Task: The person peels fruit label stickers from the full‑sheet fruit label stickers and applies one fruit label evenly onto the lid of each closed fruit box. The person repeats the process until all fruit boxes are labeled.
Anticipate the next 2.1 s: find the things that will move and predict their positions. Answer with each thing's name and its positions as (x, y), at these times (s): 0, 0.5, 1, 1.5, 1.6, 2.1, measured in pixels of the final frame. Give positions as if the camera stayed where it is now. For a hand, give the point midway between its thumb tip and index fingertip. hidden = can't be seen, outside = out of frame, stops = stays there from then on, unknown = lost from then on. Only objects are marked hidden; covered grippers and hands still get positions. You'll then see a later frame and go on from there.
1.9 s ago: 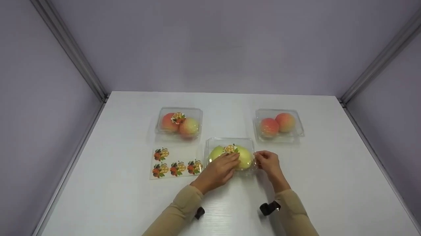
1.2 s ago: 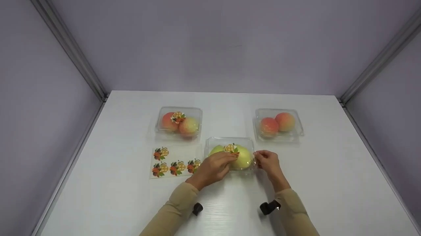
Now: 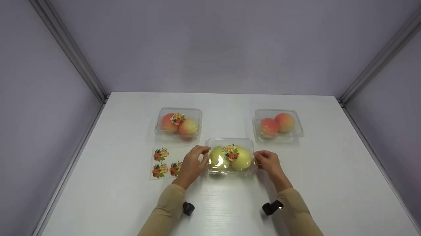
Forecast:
left hand: (210, 151) (206, 153) (207, 157) (206, 158) (206, 158) (206, 153)
right hand: (255, 153) (254, 155) (255, 160) (255, 162) (255, 161) (254, 156)

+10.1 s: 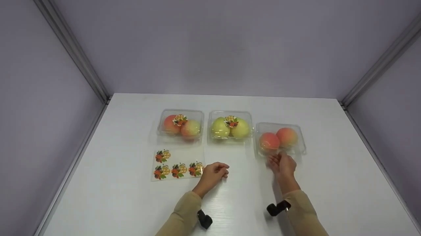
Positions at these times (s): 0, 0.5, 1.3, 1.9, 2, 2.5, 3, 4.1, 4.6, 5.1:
unlabeled clear plastic box of peaches: (280, 140) (280, 140) (280, 141) (281, 141) (280, 140) (281, 142) (282, 146) (282, 153) (281, 155) (279, 156)
left hand: (228, 166) (232, 168) (253, 156) (258, 149) (258, 149) (260, 150) (260, 154) (261, 157) (261, 160) (259, 161)
right hand: (278, 151) (282, 153) (304, 152) (304, 149) (303, 149) (305, 148) (307, 153) (306, 153) (305, 155) (302, 157)

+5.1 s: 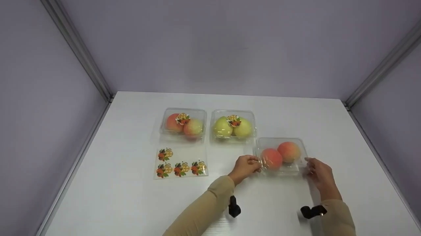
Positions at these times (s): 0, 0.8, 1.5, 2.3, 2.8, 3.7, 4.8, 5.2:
unlabeled clear plastic box of peaches: (282, 156) (274, 158) (264, 159) (256, 160) (248, 160) (237, 160) stops
left hand: (261, 161) (253, 164) (244, 164) (233, 165) (226, 165) (214, 164) (193, 157) (182, 154)
right hand: (305, 157) (298, 161) (289, 161) (281, 162) (272, 163) (261, 163) stops

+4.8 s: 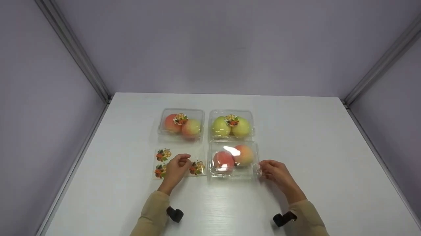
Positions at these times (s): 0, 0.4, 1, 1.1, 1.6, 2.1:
left hand: (192, 157) (180, 154) (171, 153) stops

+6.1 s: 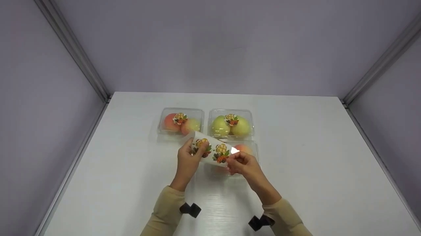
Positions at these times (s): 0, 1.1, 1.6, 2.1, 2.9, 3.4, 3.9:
sheet of fruit label stickers: (212, 149) (216, 153) (216, 151) (219, 149) (221, 150) (219, 147) (212, 141)
left hand: (207, 143) (213, 149) (213, 149) (217, 149) (221, 150) stops
right hand: (228, 159) (233, 152) (236, 150) (234, 151) (228, 153) stops

